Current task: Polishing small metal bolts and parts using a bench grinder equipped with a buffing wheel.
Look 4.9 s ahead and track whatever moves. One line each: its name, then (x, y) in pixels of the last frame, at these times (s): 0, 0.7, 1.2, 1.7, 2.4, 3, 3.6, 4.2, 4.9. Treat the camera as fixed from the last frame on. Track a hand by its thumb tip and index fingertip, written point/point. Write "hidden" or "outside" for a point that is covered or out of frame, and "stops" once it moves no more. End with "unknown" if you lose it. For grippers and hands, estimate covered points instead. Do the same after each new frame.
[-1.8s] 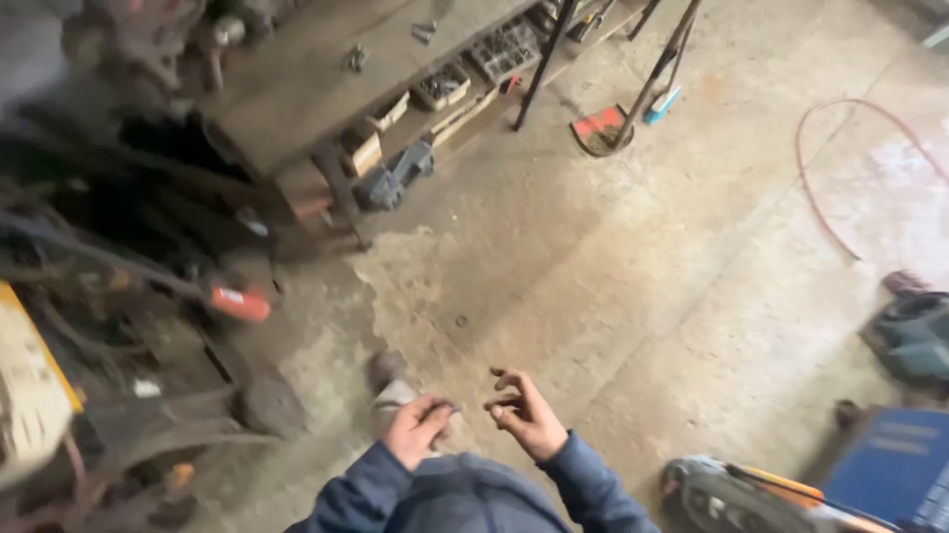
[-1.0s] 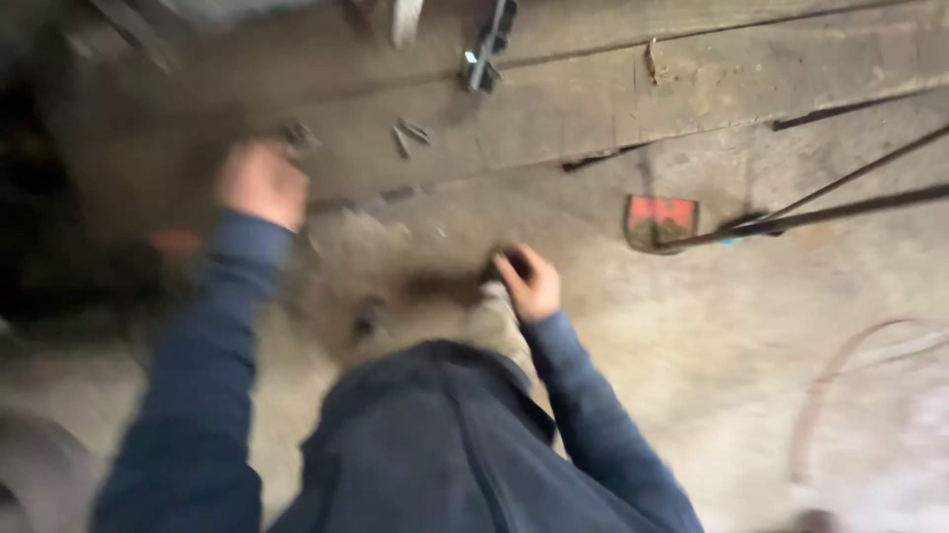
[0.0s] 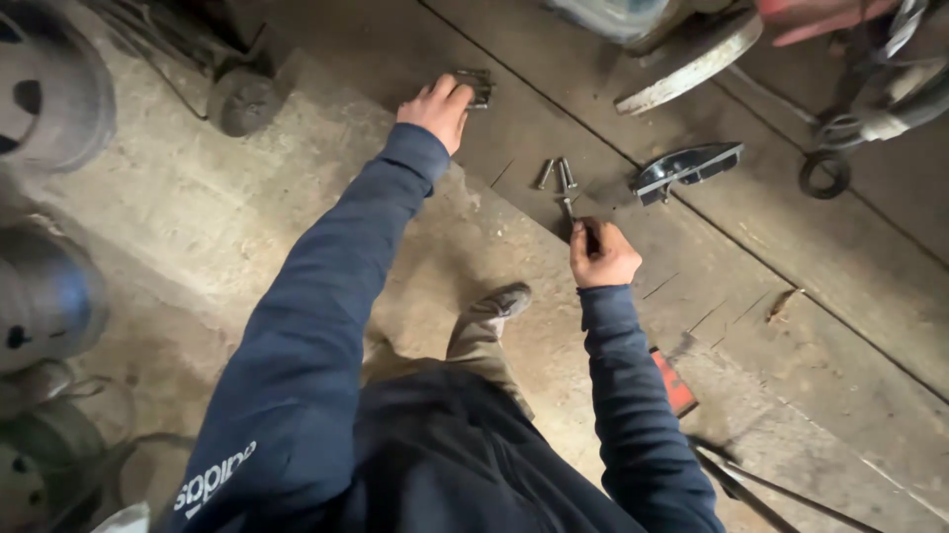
small steel bolt: (568, 209) (243, 220) hidden hidden hidden hidden hidden hidden hidden
steel hex-head bolt: (474, 104) (104, 256) outside outside outside outside outside outside outside
left hand: (463, 111)/(467, 92) (112, 268)/(113, 246) outside outside outside outside outside outside outside
right hand: (581, 224)/(585, 221) (123, 274)/(129, 250) outside outside outside outside outside outside outside

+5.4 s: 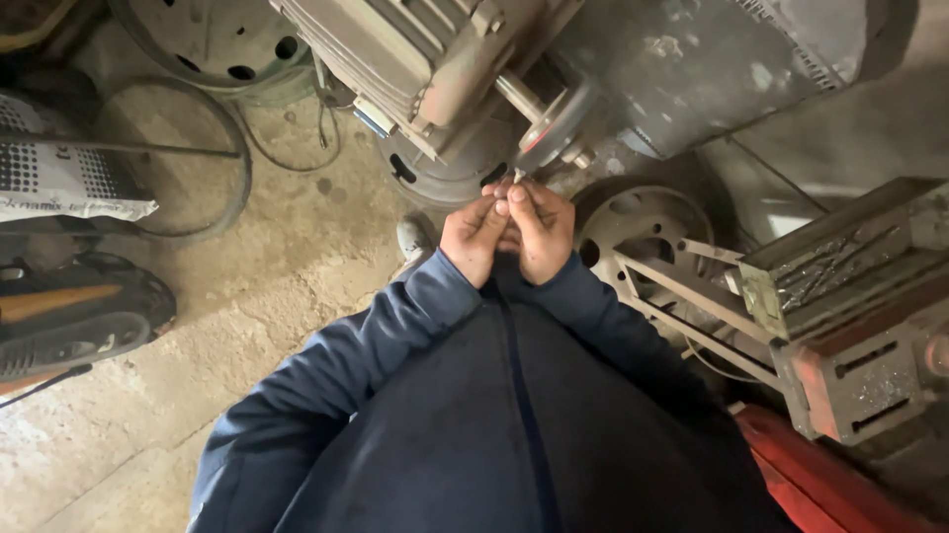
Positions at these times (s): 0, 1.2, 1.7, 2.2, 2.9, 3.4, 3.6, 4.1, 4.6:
steel hex-head bolt: (516, 178) (536, 281) (514, 180) (512, 205) (527, 191) (530, 179) stops
left hand: (502, 206)/(518, 207) (524, 264)/(532, 267) (499, 211)/(520, 217) (489, 224)/(491, 211) (513, 199)/(528, 192) (518, 186)/(526, 189) stops
right hand: (516, 190)/(500, 199) (525, 254)/(520, 250) (515, 192)/(500, 198) (513, 213)/(508, 201) (533, 197)/(539, 187) (535, 183)/(544, 174) (533, 182)/(542, 172) (534, 181)/(534, 177) (534, 179)/(534, 178)

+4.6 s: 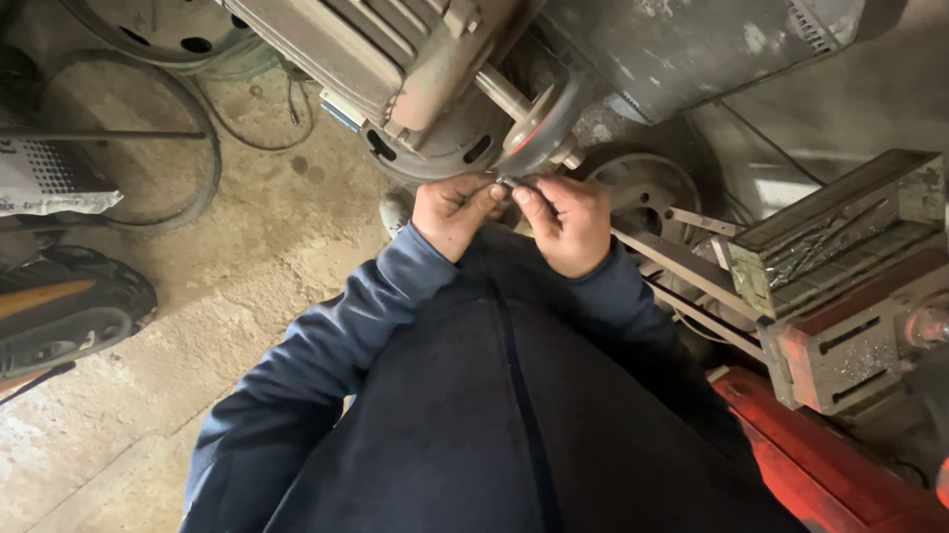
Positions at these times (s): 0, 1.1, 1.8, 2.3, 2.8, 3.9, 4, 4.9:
left hand: (498, 188)/(504, 189) (501, 186)/(506, 187) (499, 186)/(503, 184) (497, 186)/(500, 186) (500, 184)/(503, 179) (488, 187)/(487, 165) (491, 184)/(491, 163) (489, 182)/(491, 158)
right hand: (519, 185)/(519, 182) (523, 181)/(524, 202) (527, 177)/(523, 208) (529, 178)/(526, 211) (530, 170)/(536, 203) (515, 194)/(520, 181) (520, 189)/(523, 175) (531, 179)/(511, 195)

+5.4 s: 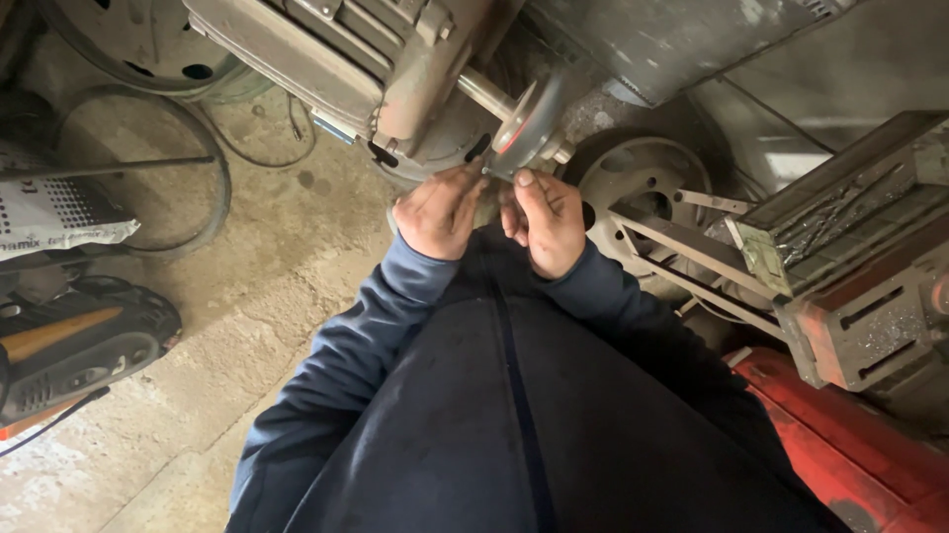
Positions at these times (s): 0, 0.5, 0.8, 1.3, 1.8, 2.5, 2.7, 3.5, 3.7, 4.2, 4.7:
left hand: (478, 184)/(477, 161) (480, 186)/(479, 168) (480, 186)/(476, 167) (478, 188)/(475, 176) (482, 187)/(477, 177) (482, 189)/(477, 174) (481, 190)/(476, 173) (481, 186)/(476, 171) (479, 185)/(469, 179) stops
right hand: (524, 173)/(508, 204) (525, 172)/(515, 200) (525, 171)/(519, 203) (528, 176)/(518, 207) (511, 185)/(509, 177) (522, 175)/(503, 190) (523, 173)/(503, 194) (527, 167)/(509, 197) (525, 173)/(506, 208) (509, 186)/(504, 184) (521, 178)/(501, 196)

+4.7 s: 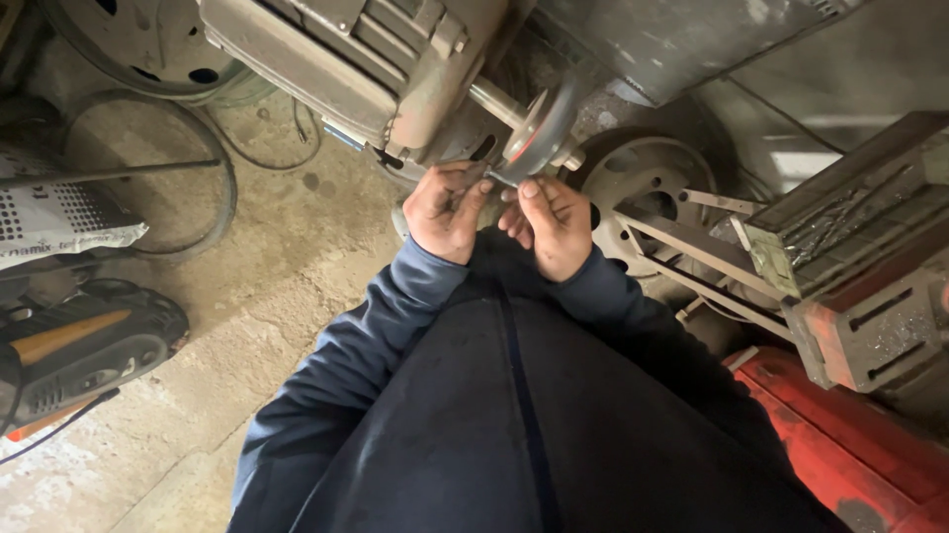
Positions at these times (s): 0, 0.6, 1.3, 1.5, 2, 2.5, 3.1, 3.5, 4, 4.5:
left hand: (487, 183)/(477, 178) (486, 181)/(476, 177) (486, 181)/(476, 175) (482, 179)/(474, 174) (483, 180)/(475, 171) (484, 180)/(475, 175) (485, 182)/(474, 178) (488, 185)/(477, 179) (479, 186)/(470, 181) (479, 205)/(463, 191)
right hand: (531, 182)/(511, 199) (532, 178)/(513, 204) (535, 177)/(520, 204) (532, 181)/(511, 203) (519, 189)/(511, 200) (531, 179)/(510, 201) (539, 176)/(522, 204) (534, 175)/(521, 209) (517, 193)/(515, 188) (515, 198)/(507, 197)

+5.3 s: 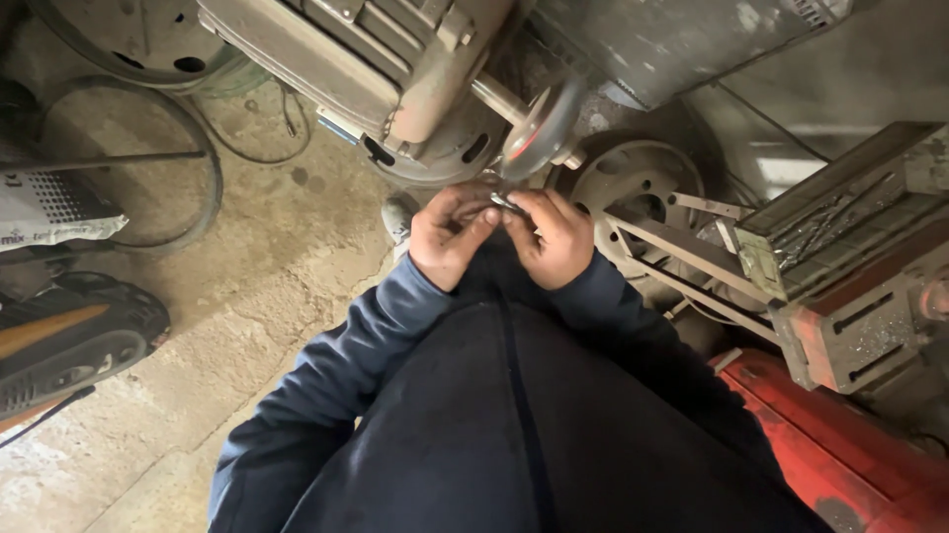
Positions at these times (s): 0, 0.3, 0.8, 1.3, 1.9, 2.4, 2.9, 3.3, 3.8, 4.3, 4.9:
steel hex-head bolt: (506, 203) (515, 197) (508, 191) (514, 184) (511, 183) (513, 184) (512, 179) (505, 183) (510, 189) (509, 182) (514, 181)
left hand: (492, 217)/(491, 188) (499, 210)/(507, 194) (496, 198)/(505, 194) (500, 192)/(504, 192) (508, 193)/(505, 185) (511, 191)/(516, 191) (511, 186)/(507, 192) (509, 192)/(502, 192) (505, 197)/(507, 196) (508, 191)/(510, 187) (512, 187)/(516, 191)
right hand: (508, 209)/(514, 193) (512, 211)/(526, 188) (516, 208)/(518, 186) (522, 198)/(526, 186) (531, 197)/(523, 187) (538, 193)/(523, 190) (540, 182)/(523, 194) (544, 183)/(524, 196) (519, 201)/(528, 187) (531, 186)/(524, 173) (541, 173)/(518, 185)

